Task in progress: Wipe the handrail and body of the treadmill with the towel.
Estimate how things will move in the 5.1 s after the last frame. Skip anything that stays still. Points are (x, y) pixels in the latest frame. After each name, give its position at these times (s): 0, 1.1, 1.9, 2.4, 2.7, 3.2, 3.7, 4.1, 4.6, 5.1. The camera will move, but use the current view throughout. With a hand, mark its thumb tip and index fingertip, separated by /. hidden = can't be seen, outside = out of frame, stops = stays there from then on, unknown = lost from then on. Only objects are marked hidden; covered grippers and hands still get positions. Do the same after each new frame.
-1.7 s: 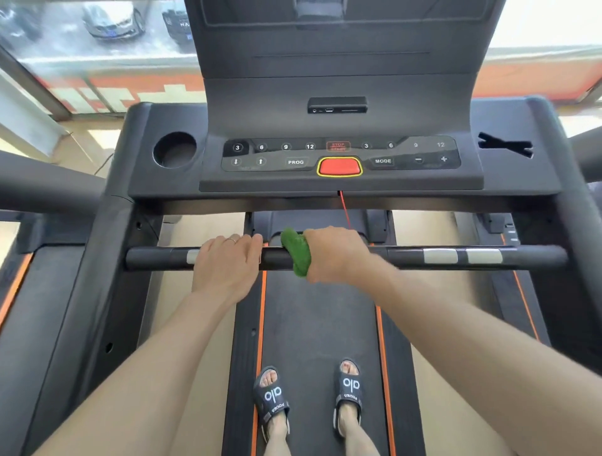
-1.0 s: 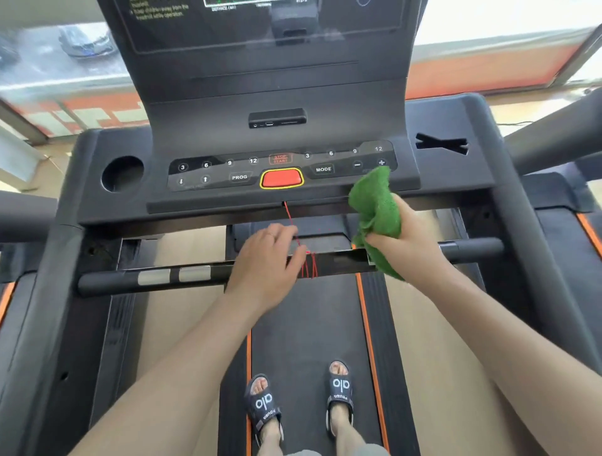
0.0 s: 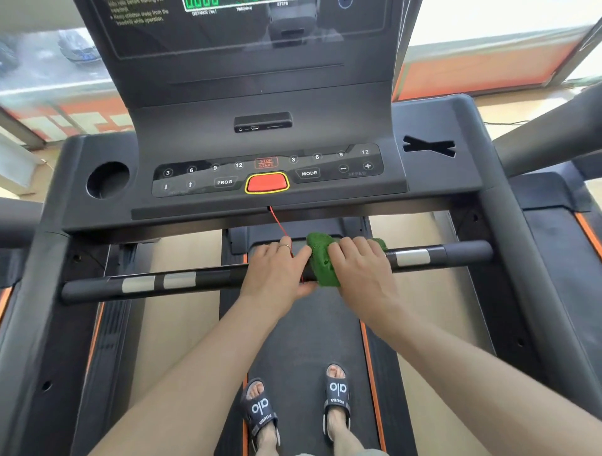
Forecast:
green towel: (325, 258) (417, 251) (422, 253) (427, 249) (441, 262) (456, 239) (412, 268) (403, 224) (477, 141) (461, 99)
left hand: (316, 279)/(304, 249) (363, 283)/(357, 252) (341, 278)/(349, 261) (342, 279)/(352, 260) (346, 278)/(352, 259) (349, 280)/(353, 258) (363, 285)/(355, 262) (389, 244)/(382, 230) (447, 112)/(442, 90) (450, 99)/(425, 86)
right hand: (351, 276)/(342, 261) (446, 276)/(438, 253) (401, 272)/(397, 250) (443, 266)/(439, 249) (453, 277)/(444, 271) (424, 267)/(420, 251) (415, 280)/(408, 269) (391, 239)/(395, 229) (428, 171)/(440, 134) (415, 123)/(419, 89)

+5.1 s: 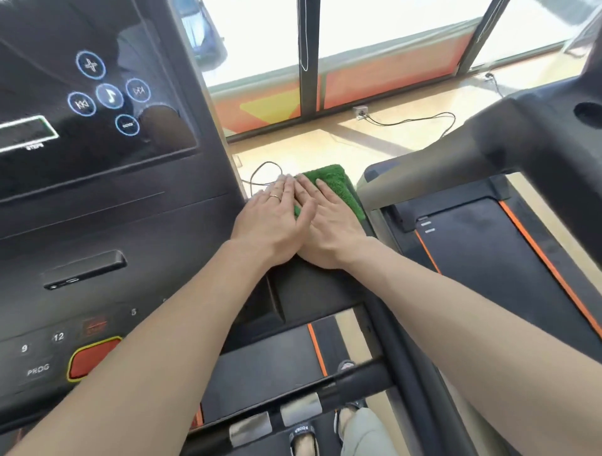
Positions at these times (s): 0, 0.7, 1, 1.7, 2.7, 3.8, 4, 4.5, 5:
green towel: (329, 190) (319, 223) (336, 183) (339, 214) (355, 213) (370, 337) (386, 359) (400, 287) outside
left hand: (312, 199)/(290, 175) (321, 272)/(292, 224) (328, 191)/(299, 168) (315, 206)/(322, 188) (325, 220)/(321, 188) (323, 221)/(319, 188) (324, 222)/(321, 189) (331, 223)/(321, 192) (384, 378)/(367, 367)
right hand: (284, 225)/(284, 181) (300, 279)/(284, 234) (304, 212)/(293, 173) (333, 216)/(339, 180) (353, 217)/(346, 214) (352, 375)/(369, 369) (386, 391)/(383, 342) (412, 284)/(401, 282) outside

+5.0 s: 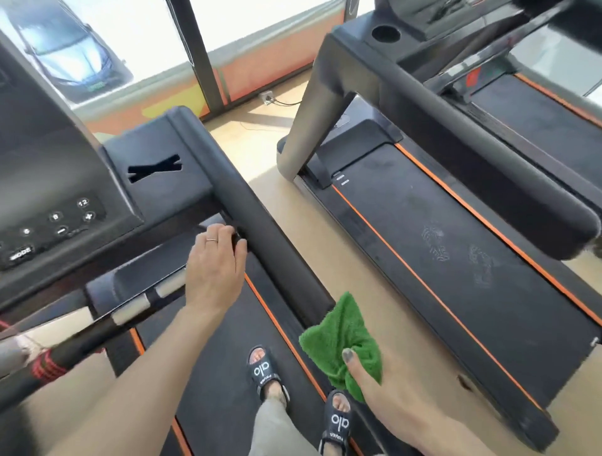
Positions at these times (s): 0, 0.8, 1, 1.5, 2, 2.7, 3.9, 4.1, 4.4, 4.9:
green towel: (342, 346) (303, 295) (277, 254) (314, 323) (317, 326) (352, 338) outside outside (439, 449) outside
left hand: (236, 240)/(229, 242) (233, 228)/(235, 242) (231, 231)/(233, 234) (233, 236)/(236, 241) (246, 233)/(236, 241) (311, 296)/(273, 266) (339, 327)/(295, 303) (341, 327)/(295, 304) stops
right hand: (348, 351)/(340, 326) (314, 368)/(295, 318) (268, 310)/(267, 278) (311, 366)/(309, 358) (320, 336)/(322, 306) (350, 346)/(331, 331) outside outside (462, 442)/(432, 437) outside

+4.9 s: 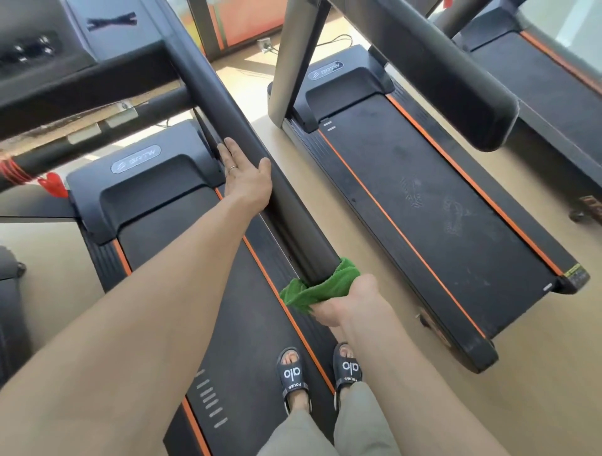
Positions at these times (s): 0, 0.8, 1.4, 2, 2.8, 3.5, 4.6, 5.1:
green towel: (320, 287) (344, 265) (297, 248) (302, 253) (486, 167) (481, 102) (489, 96) (494, 77)
left hand: (261, 158)/(226, 138) (262, 158)/(227, 140) (263, 159)/(227, 139) (257, 160)/(223, 140) (491, 147)/(465, 157) (460, 85)/(449, 76) (453, 34)/(415, 55) (451, 51)/(423, 55)
right hand: (334, 273)/(325, 264) (342, 239)/(328, 251) (304, 301)/(313, 289) (303, 288)/(291, 257) (548, 138)/(479, 143) (463, 117)/(464, 84) (500, 80)/(491, 61) (487, 75)/(485, 88)

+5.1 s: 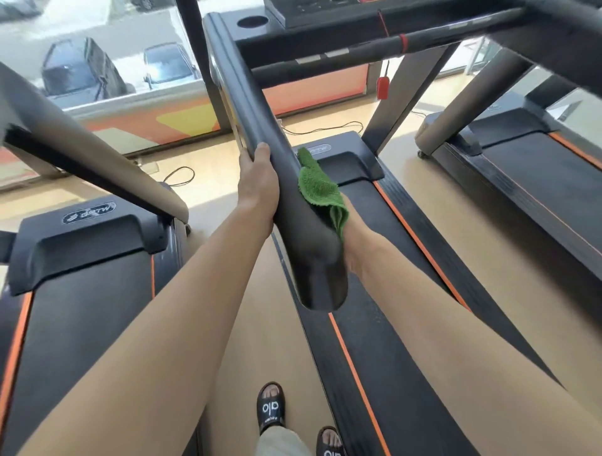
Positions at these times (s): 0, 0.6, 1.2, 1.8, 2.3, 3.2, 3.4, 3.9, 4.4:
green towel: (322, 191) (328, 235) (304, 246) (308, 262) (279, 207) (249, 157) (242, 124) (263, 134) (248, 117)
left hand: (265, 145)/(260, 146) (264, 145)/(261, 148) (261, 150)/(251, 151) (263, 142)/(255, 144) (222, 161)/(251, 162) (220, 97)/(247, 112) (211, 91)/(238, 98) (228, 73)/(235, 93) (211, 57)/(231, 93)
right hand: (313, 186)/(300, 205) (337, 219)/(309, 220) (293, 270)/(283, 243) (290, 282)/(301, 248) (271, 230)/(254, 181) (244, 153)/(224, 124) (229, 114)/(226, 80) (255, 108)/(256, 123) (244, 99)/(244, 88)

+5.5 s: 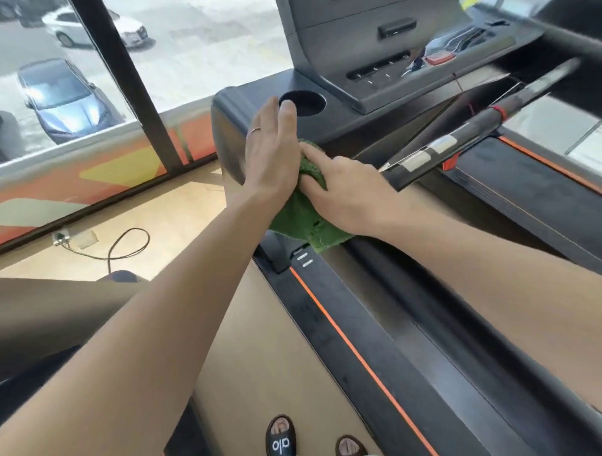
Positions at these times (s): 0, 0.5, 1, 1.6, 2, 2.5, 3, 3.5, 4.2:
green towel: (303, 205) (301, 200) (285, 171) (244, 106) (258, 125) (289, 95) (283, 124) (320, 113) (327, 120)
left hand: (284, 104)/(281, 94) (271, 87)/(278, 90) (199, 91)/(211, 103) (189, 72)/(216, 90) (214, 43)/(228, 63) (225, 47)/(231, 56) (235, 66)/(240, 67) (261, 81)/(259, 88) (275, 88)/(270, 87)
right hand: (302, 174)/(299, 142) (298, 200)/(301, 161) (282, 200)/(264, 171) (216, 99)/(210, 83) (240, 113)/(233, 86) (268, 82)/(275, 67) (277, 104)/(290, 121) (287, 100)/(304, 109) (315, 108)/(319, 99)

